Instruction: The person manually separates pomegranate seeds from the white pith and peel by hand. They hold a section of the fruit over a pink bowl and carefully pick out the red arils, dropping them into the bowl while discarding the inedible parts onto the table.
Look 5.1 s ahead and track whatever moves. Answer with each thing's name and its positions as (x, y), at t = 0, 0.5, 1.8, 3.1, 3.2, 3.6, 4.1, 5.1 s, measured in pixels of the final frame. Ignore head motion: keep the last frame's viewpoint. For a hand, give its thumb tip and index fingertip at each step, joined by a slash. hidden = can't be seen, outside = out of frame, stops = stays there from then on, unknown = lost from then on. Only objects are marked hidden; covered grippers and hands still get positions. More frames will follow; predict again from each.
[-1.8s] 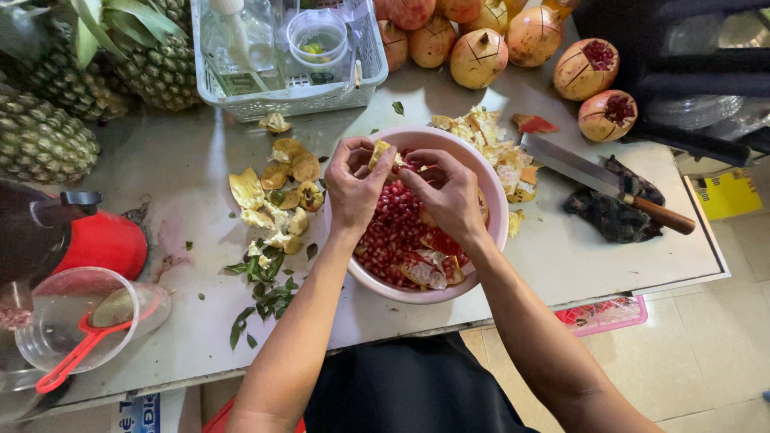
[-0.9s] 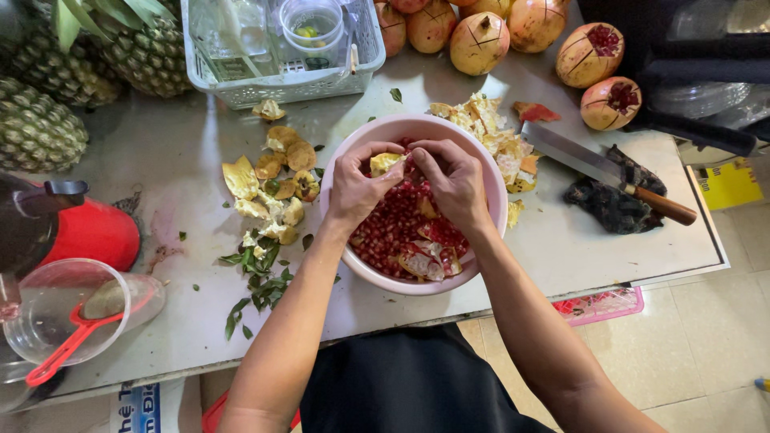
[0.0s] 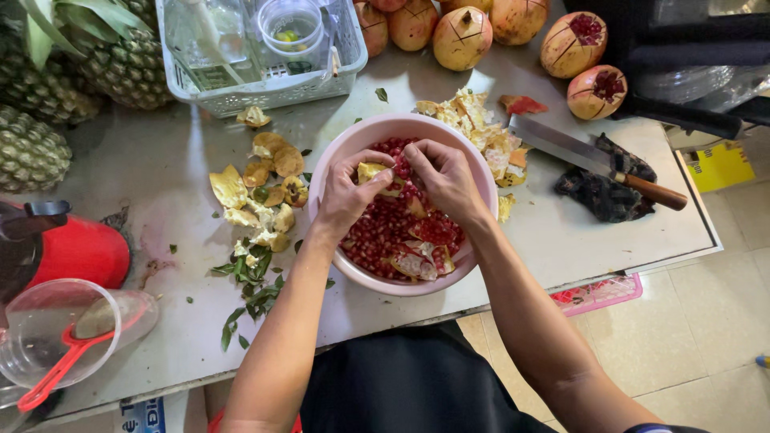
small yellow-rind pomegranate piece: (375, 174) (377, 176) (375, 177) (382, 187) (382, 188) (382, 192) (361, 226) (361, 226)
left hand: (391, 173)/(394, 166) (391, 177)/(396, 167) (388, 172)/(395, 163) (383, 164)/(392, 161) (382, 164)/(391, 162) (377, 161)/(389, 160) (388, 171)/(393, 165) (376, 132)/(375, 127)
right hand: (409, 150)/(401, 160) (412, 146)/(404, 161) (408, 155)/(403, 170) (397, 160)/(393, 158) (391, 165)/(391, 160) (400, 155)/(390, 158) (395, 161)/(393, 164) (435, 156)/(427, 146)

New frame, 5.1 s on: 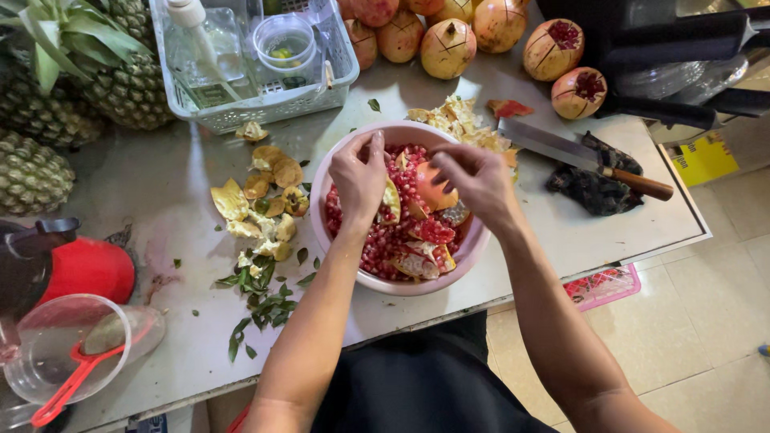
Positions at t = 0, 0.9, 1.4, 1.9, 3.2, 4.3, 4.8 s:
small yellow-rind pomegranate piece: (390, 201) (398, 160) (398, 161) (401, 157) (448, 105) hidden hidden
large pomegranate section with red seeds: (436, 186) (436, 186) (436, 186) (436, 186) (438, 188) (410, 162) (391, 156)
left hand: (379, 138)/(377, 133) (398, 169)/(402, 152) (393, 170)/(400, 154) (395, 169)/(401, 161) (394, 156)/(398, 144) (417, 167)/(400, 146) (393, 140)/(384, 138)
right hand: (438, 158)/(429, 149) (431, 159)/(416, 161) (431, 149)/(424, 147) (415, 160)/(423, 143) (454, 217)/(434, 173) (438, 137)/(425, 174) (414, 166)/(411, 144)

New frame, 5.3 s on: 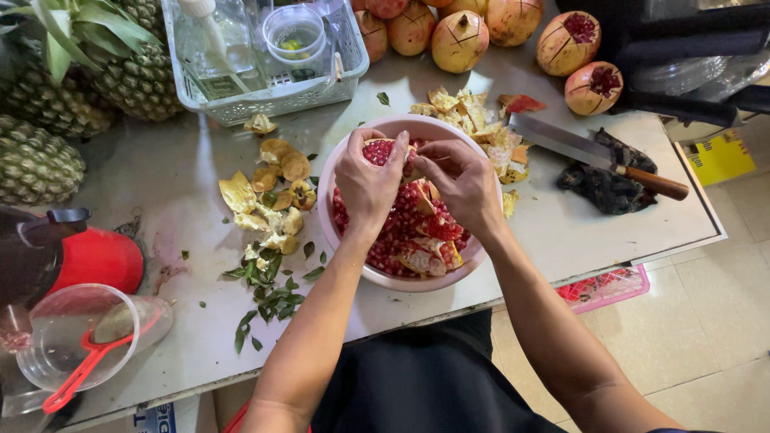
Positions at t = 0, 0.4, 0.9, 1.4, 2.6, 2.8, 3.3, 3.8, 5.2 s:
large pomegranate section with red seeds: (389, 155) (388, 150) (404, 157) (404, 156) (405, 188) (405, 187) (402, 194) (412, 186) (412, 196)
pale yellow pith scrap: hidden hidden hidden hidden (418, 146) (416, 143) (418, 152) (451, 135) hidden
left hand: (404, 137)/(381, 143) (395, 127)/(375, 136) (397, 135)/(392, 143) (396, 137)/(390, 144) (407, 156)/(413, 150) (405, 156)/(412, 150) (408, 162)/(411, 152) (414, 153)/(420, 146) (418, 155)/(425, 152)
right hand: (418, 161)/(418, 149) (434, 153)/(426, 144) (449, 136)/(420, 147) (448, 139)/(426, 146) (420, 159)/(425, 132) (415, 160)/(424, 128) (445, 145)/(426, 132) (463, 142)/(461, 125) (447, 160)/(443, 155)

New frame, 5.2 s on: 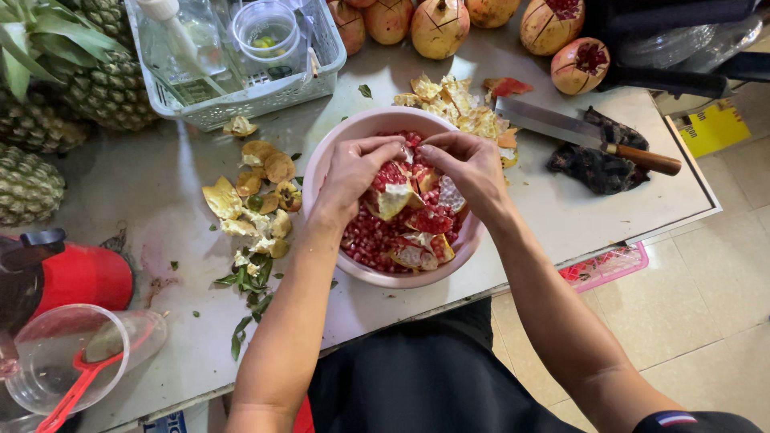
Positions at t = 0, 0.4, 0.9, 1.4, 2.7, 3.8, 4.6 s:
large pomegranate section with red seeds: (392, 190) (402, 193) (394, 146) (402, 146) (399, 128) (380, 134) (392, 145)
left hand: (396, 146)/(403, 143) (410, 150)/(410, 149) (359, 114)/(381, 123) (382, 114)/(396, 135) (378, 121)/(382, 123) (374, 109)/(377, 123) (386, 121)/(384, 134)
right hand: (425, 150)/(421, 145) (433, 142)/(431, 137) (421, 149)/(416, 139) (423, 132)/(423, 112) (412, 134)/(412, 129) (396, 142)/(392, 128) (407, 133)/(396, 155)

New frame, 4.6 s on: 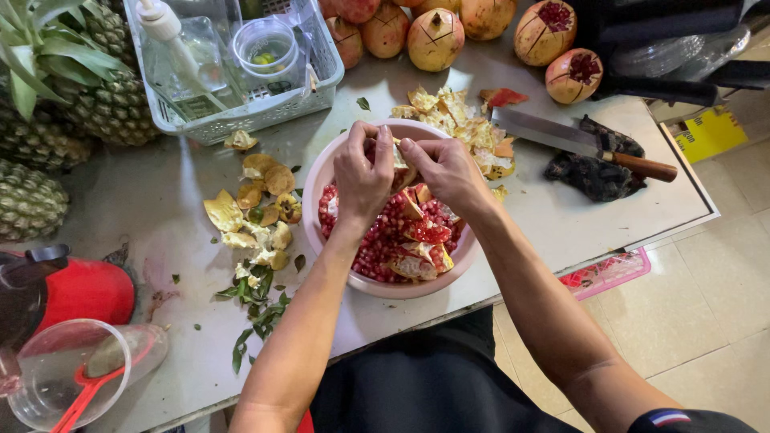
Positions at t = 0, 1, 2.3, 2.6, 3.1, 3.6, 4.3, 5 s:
large pomegranate section with red seeds: (390, 154) (378, 160) (400, 172) (396, 168) (387, 147) (389, 151) (389, 158) (401, 156)
red-orange pomegranate peel piece: hidden (427, 153) (540, 125) stops
left hand: (384, 131)/(382, 143) (388, 122)/(390, 132) (393, 132)/(409, 144) (388, 131)/(403, 147) (362, 127)/(388, 123) (374, 128)/(396, 127) (373, 121)/(396, 130) (361, 117)/(423, 136)
right hand: (404, 142)/(395, 164) (436, 143)/(437, 136) (412, 149)/(407, 149) (417, 165)/(409, 147) (399, 176)/(404, 140) (394, 163)/(398, 130) (401, 156)/(401, 142) (420, 177)/(413, 137)

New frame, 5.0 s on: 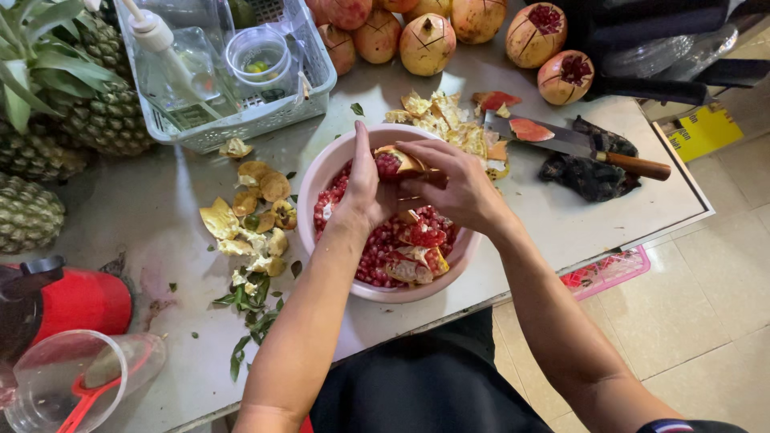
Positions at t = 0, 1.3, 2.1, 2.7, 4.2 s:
large pomegranate section with red seeds: (395, 164) (382, 150) (394, 170) (389, 154) (385, 166)
small orange pomegranate peel piece: hidden (409, 150) (418, 177) (472, 116) (473, 113)
left hand: (355, 126)/(416, 143) (358, 127)/(386, 138) (396, 136)/(389, 164) (375, 113)/(398, 131) (394, 176)/(381, 146)
right hand: (414, 185)/(405, 145) (415, 149)/(410, 143) (428, 168)/(418, 157) (470, 129)/(477, 104) (409, 160)/(402, 159)

